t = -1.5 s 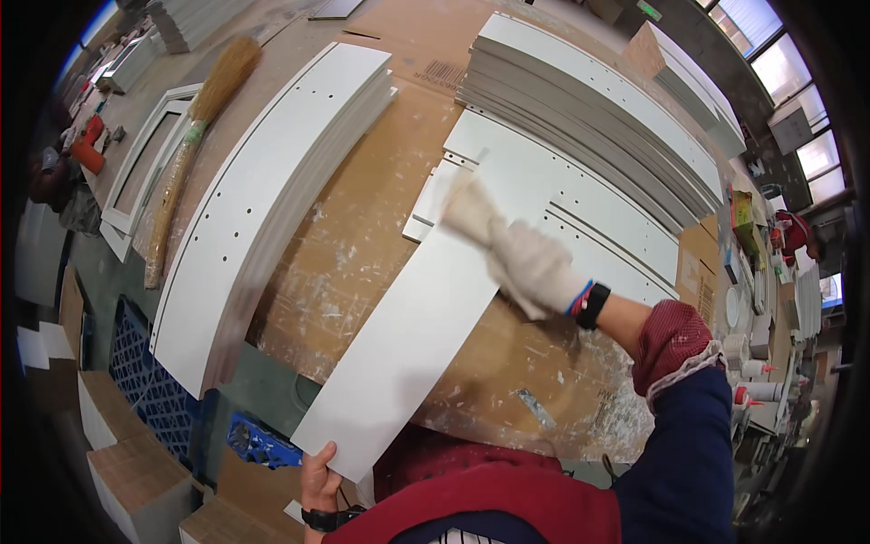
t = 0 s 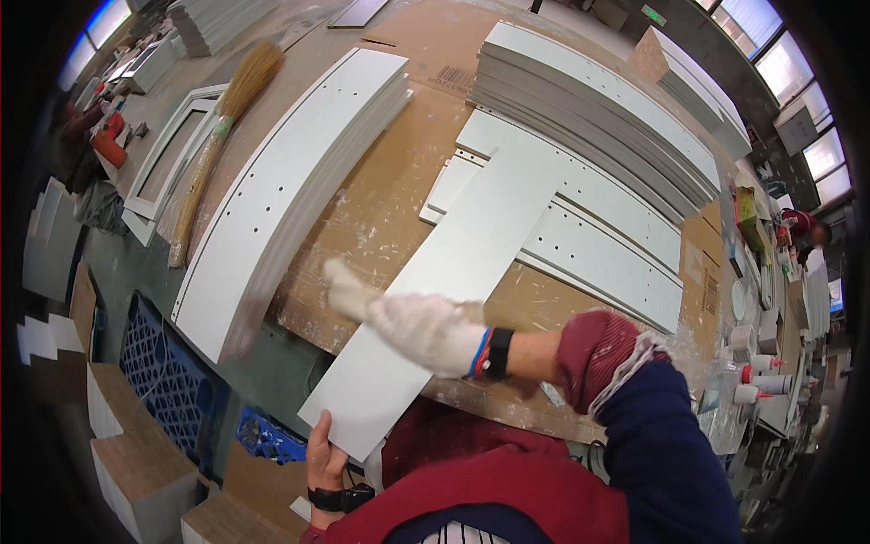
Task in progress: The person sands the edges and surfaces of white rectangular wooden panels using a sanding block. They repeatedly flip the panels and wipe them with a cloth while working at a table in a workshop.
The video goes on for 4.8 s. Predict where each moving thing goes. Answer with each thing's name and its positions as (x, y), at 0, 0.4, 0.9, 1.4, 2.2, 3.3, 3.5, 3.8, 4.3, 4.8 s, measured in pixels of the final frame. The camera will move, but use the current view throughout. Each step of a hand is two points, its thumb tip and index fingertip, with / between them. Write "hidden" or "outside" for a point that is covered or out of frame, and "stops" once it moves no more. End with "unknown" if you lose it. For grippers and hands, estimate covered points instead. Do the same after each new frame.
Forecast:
white wooden panel with drilled holes: (446, 283) (432, 299) (430, 314) (445, 291) (488, 336) (275, 176) (278, 163) stops
white wooden panel with drilled holes: (560, 245) (560, 245) (560, 245) (560, 245) (560, 245) (560, 245) (560, 245) (560, 245) (568, 245) (498, 301)
beige wiping cloth: (370, 302) (361, 339) (388, 351) (493, 399) (613, 345) stops
left hand: (321, 410)/(334, 393) (292, 411)/(333, 387) (301, 405)/(344, 381) (342, 407)/(345, 383) (373, 457)/(374, 443) (201, 338)/(188, 318) (159, 357)/(137, 351) (395, 279)/(389, 252) (430, 207)/(418, 192) (313, 338)/(319, 328)
right hand: (405, 333)/(388, 310) (402, 348)/(377, 330) (426, 350)/(407, 332) (508, 391)/(500, 370) (544, 291)/(525, 281) (327, 133)/(353, 169) (365, 208)/(395, 233) (611, 252)/(619, 250) (659, 286)/(669, 289) (620, 260)/(631, 239)

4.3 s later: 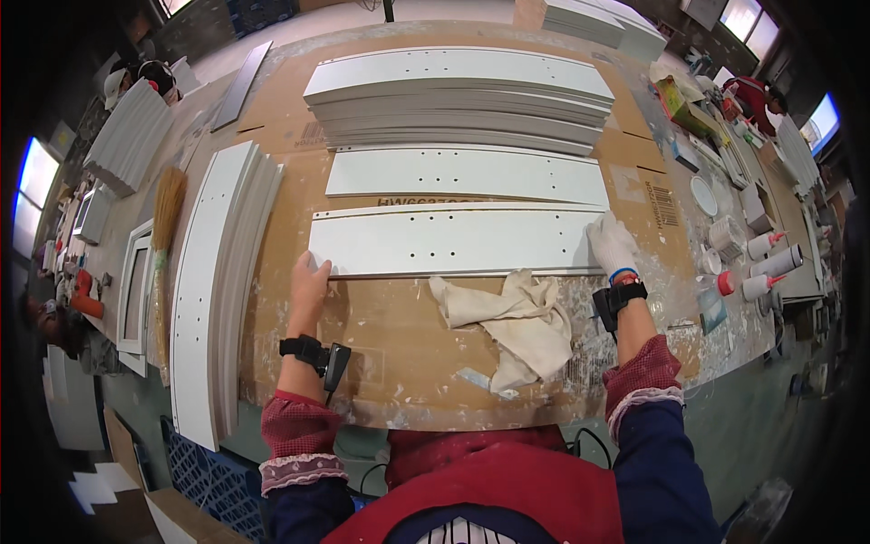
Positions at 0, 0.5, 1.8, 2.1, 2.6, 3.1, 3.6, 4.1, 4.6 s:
white wooden panel with drilled holes: (455, 239) (386, 329) (410, 346) (416, 350) (389, 362) (376, 367) (367, 376) (361, 385) (404, 335)
beige wiping cloth: (517, 324) (517, 324) (463, 190) (389, 328) (426, 227) (323, 412) (303, 418) (385, 281) (352, 375)
left hand: (327, 263)/(316, 253) (284, 409)/(289, 398) (332, 457)/(329, 442) (336, 456)/(331, 441) (340, 438)/(346, 421) (314, 440)/(349, 402) (318, 428)/(349, 392) (314, 426)/(352, 389) (344, 422)/(353, 399)
right hand: (592, 226)/(608, 221) (512, 229)/(522, 200) (476, 189)/(485, 183) (421, 334)/(421, 318) (450, 236)/(444, 208) (364, 397)/(338, 388) (342, 413)/(323, 400) (416, 286)/(396, 257) (384, 379)/(365, 359)

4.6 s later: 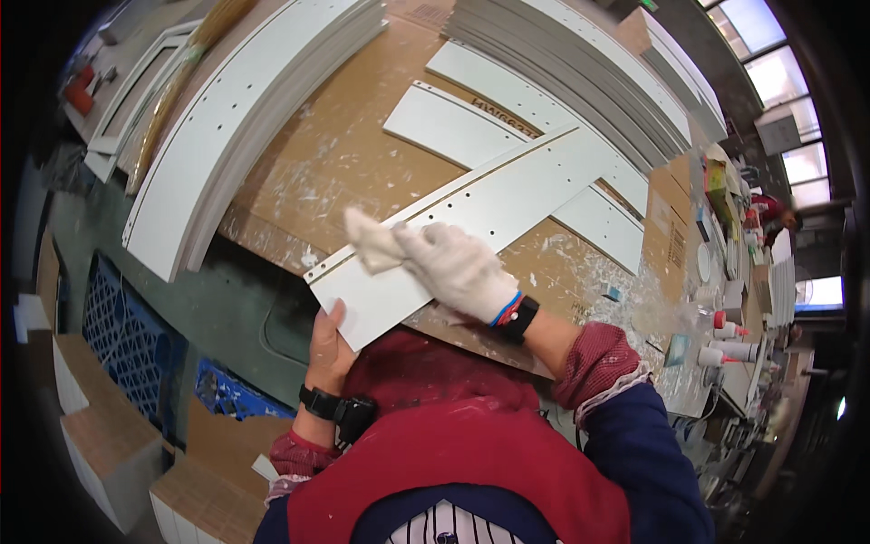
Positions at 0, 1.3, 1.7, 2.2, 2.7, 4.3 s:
white wooden panel with drilled holes: (469, 224) (414, 237) (390, 249) (381, 251) (384, 251) (395, 261)
beige wiping cloth: (386, 245) (589, 169) (609, 197) (615, 188) stops
small blue sanding block: (612, 292) (612, 292) (612, 292) (609, 293) (600, 245) (581, 267)
left hand: (338, 299)/(351, 278) (277, 352)/(284, 336) (262, 372)/(273, 356) (265, 370)/(275, 358) (267, 372)/(274, 357) (268, 377)/(270, 363)
right hand: (417, 264)/(406, 234) (604, 166)/(603, 166) (626, 205)/(641, 182) (608, 315)/(618, 290) (596, 253)/(598, 239) (584, 269)/(579, 255)

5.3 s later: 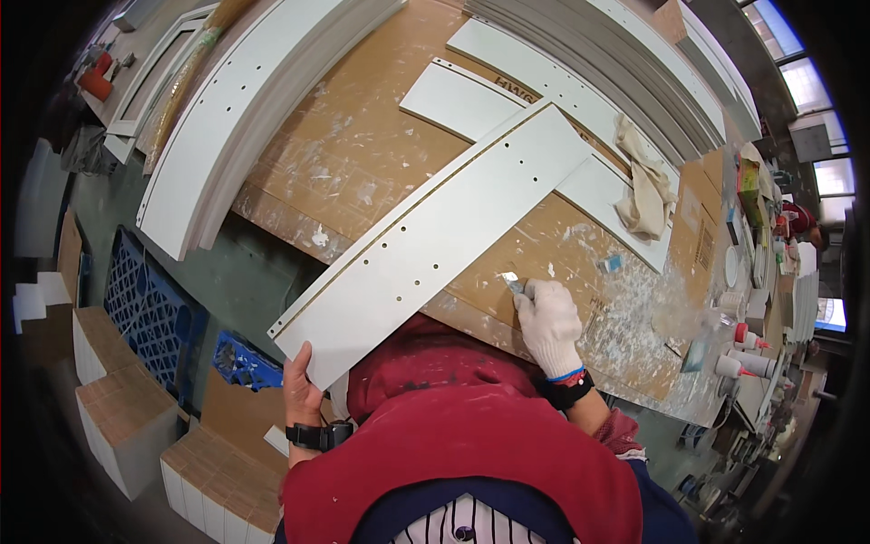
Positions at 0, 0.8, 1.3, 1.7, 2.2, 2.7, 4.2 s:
white wooden panel with drilled holes: (424, 242) (439, 227) (427, 253) (427, 251) (423, 251) (422, 253) (415, 249)
thin metal scraper blade: (517, 287) (501, 179) (486, 111) (518, 96) (519, 99) (542, 108) (510, 213)
left hand: (302, 343)/(309, 328) (304, 347)/(307, 334) (299, 356)/(301, 342) (297, 352)/(299, 338) (295, 354)/(297, 339) (314, 349)/(308, 330) (320, 330)/(299, 307)
right hand: (519, 301)/(529, 293) (391, 237)/(386, 230) (498, 122)/(498, 121) (533, 109)/(532, 108) (534, 109)/(535, 111) (546, 105)/(550, 105) (510, 178)/(505, 181)

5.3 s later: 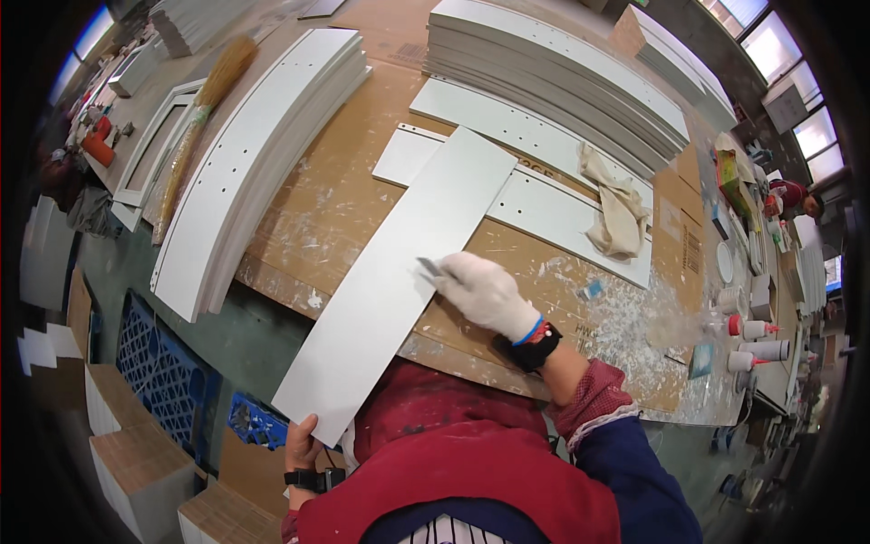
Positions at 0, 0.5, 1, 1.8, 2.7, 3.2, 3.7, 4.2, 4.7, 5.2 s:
thin metal scraper blade: (431, 268) (436, 212) (475, 177) (505, 148) (514, 184) (514, 188) (520, 177) (520, 180) (506, 192) (502, 168)
left hand: (312, 416)/(314, 389) (298, 407)/(301, 393) (289, 408)/(291, 393) (289, 405)/(290, 391) stops
right hand: (441, 280)/(441, 271) (453, 221)/(454, 219) (490, 186)/(489, 185) (515, 160)/(515, 159) (535, 195)/(530, 190) (533, 193)/(530, 192) (535, 189)/(528, 184) (535, 190)/(528, 184) (522, 200)/(514, 197) (513, 174)/(510, 174)

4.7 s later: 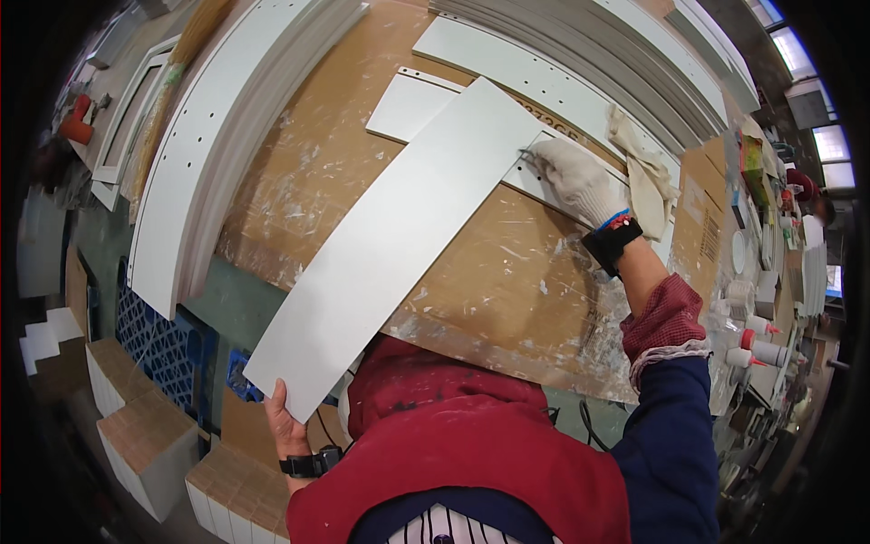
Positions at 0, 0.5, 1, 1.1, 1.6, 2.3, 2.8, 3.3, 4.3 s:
white wooden panel with drilled holes: (391, 239) (389, 238) (397, 240) (401, 239) (395, 263) (398, 251) (396, 251) (391, 255) (401, 248)
thin metal scraper blade: (527, 152) (525, 124) (531, 106) (547, 107) hidden hidden hidden hidden (343, 259)
left hand: (276, 380)/(281, 362) (278, 381)/(281, 360) (281, 379)/(283, 360) (287, 378)/(285, 358) (302, 370)/(314, 356) (270, 383)/(310, 345) (269, 376)/(309, 339) (270, 374)/(309, 337) (315, 384)/(310, 356)
right hand: (545, 164)/(536, 159) (537, 133)/(534, 133) (539, 115)/(540, 111) (556, 107)/(559, 108) (478, 79)/(486, 78) (331, 379)/(320, 376) (387, 375)/(379, 371) (356, 379)/(350, 374) (357, 270)/(361, 260)

